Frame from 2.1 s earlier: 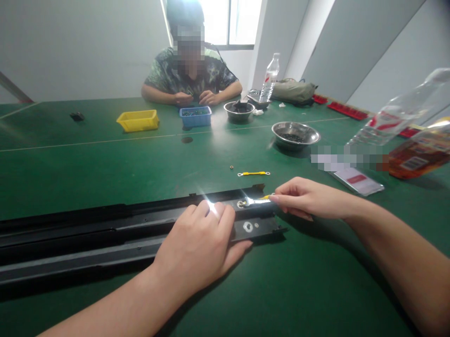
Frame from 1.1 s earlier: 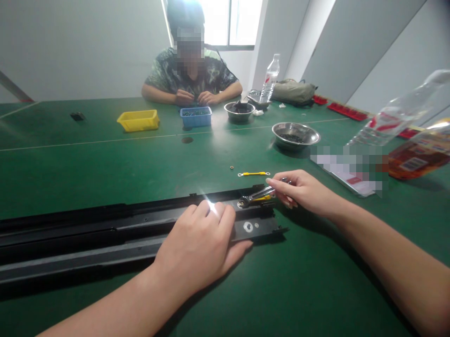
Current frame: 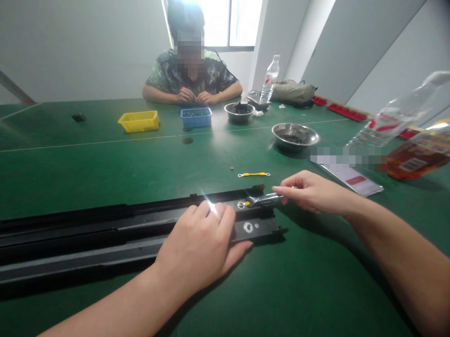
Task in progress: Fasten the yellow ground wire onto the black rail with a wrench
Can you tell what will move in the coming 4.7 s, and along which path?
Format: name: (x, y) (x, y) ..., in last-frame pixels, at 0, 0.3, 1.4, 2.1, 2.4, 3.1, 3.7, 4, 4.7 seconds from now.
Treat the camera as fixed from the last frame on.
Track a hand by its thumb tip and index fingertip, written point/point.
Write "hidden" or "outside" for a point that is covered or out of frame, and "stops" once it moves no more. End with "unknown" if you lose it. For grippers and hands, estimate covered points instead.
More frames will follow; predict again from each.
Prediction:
right hand: (270, 193)/(285, 205) (270, 181)/(283, 196) (270, 204)/(290, 216) (271, 190)/(283, 202) (270, 184)/(278, 199) (269, 205)/(288, 217) (272, 205)/(294, 215) (269, 186)/(283, 198) (265, 187)/(277, 200)

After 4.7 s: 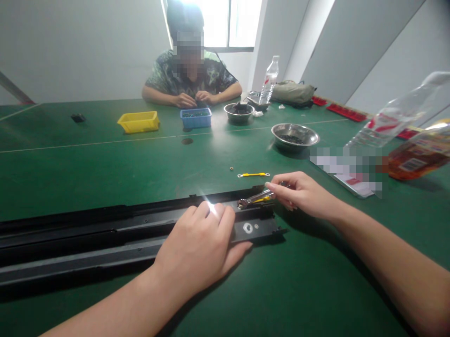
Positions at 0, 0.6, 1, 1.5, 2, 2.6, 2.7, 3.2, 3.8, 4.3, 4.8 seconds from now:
right hand: (264, 188)/(277, 201) (267, 185)/(279, 199) (264, 187)/(276, 199) (266, 205)/(287, 216) (270, 205)/(294, 215) (269, 182)/(283, 198) (267, 185)/(281, 199) (264, 196)/(285, 207) (270, 201)/(293, 211) (269, 179)/(284, 197) (266, 200)/(287, 211)

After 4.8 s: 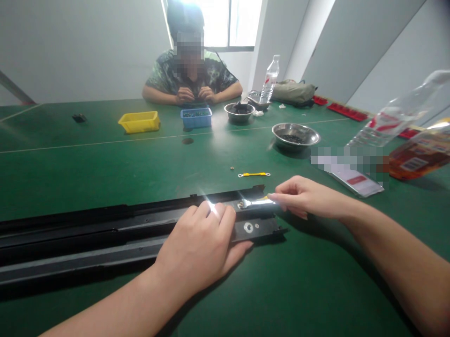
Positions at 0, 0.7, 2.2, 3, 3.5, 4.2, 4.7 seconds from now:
small silver wrench: (259, 201) (261, 202) (259, 202) (263, 193) (260, 194) (259, 202) (261, 201)
right hand: (266, 199)/(288, 210) (272, 202)/(295, 214) (269, 205)/(293, 216) (268, 182)/(283, 196) (264, 185)/(280, 199) (270, 204)/(295, 215) (270, 200)/(295, 212)

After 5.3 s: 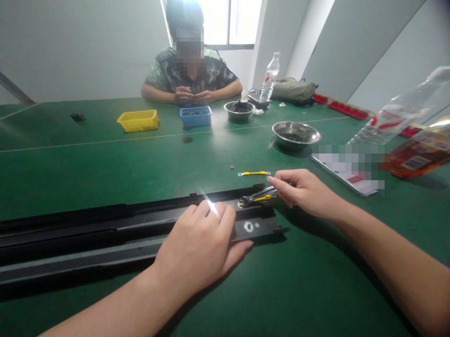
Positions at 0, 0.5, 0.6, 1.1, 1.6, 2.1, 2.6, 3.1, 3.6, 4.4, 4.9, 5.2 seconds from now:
right hand: (266, 183)/(285, 197) (266, 202)/(290, 213) (267, 203)/(290, 213) (272, 201)/(296, 212) (272, 197)/(296, 209) (272, 178)/(289, 195) (264, 184)/(280, 196) (266, 182)/(281, 196) (267, 191)/(285, 203) (270, 204)/(292, 214) (273, 204)/(294, 215) (273, 204)/(296, 214)

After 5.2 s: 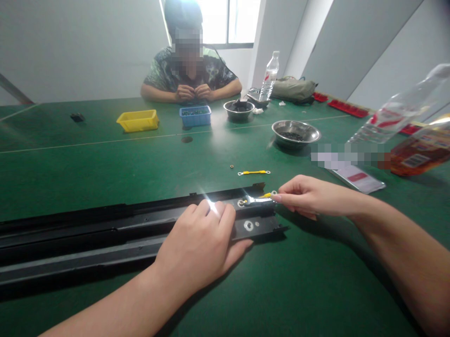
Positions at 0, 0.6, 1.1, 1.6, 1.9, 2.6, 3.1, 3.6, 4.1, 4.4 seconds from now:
small silver wrench: (260, 199) (266, 188) (257, 193) (253, 191) (255, 192) (257, 192) (254, 200) (258, 201) stops
right hand: (272, 203)/(295, 213) (273, 177)/(293, 194) (263, 182)/(281, 198) (261, 181)/(277, 196) (261, 181)/(276, 196) (261, 181)/(279, 197) (264, 200)/(287, 211) (269, 204)/(292, 214) stops

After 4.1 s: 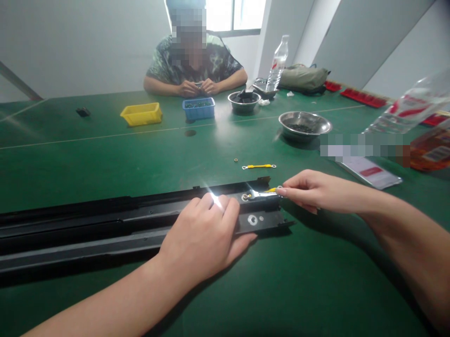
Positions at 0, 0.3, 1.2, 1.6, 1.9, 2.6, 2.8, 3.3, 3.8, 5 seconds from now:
small silver wrench: (264, 194) (264, 194) (264, 194) (264, 194) (264, 193) (269, 187) (268, 186) (263, 189) (262, 188) (263, 194)
right hand: (276, 197)/(300, 209) (276, 197)/(301, 210) (276, 198)/(301, 209) (276, 198)/(299, 210) (275, 199)/(296, 210) (277, 177)/(297, 195) (275, 174)/(297, 194) (270, 178)/(291, 197) (267, 177)/(286, 192) (276, 196)/(300, 211)

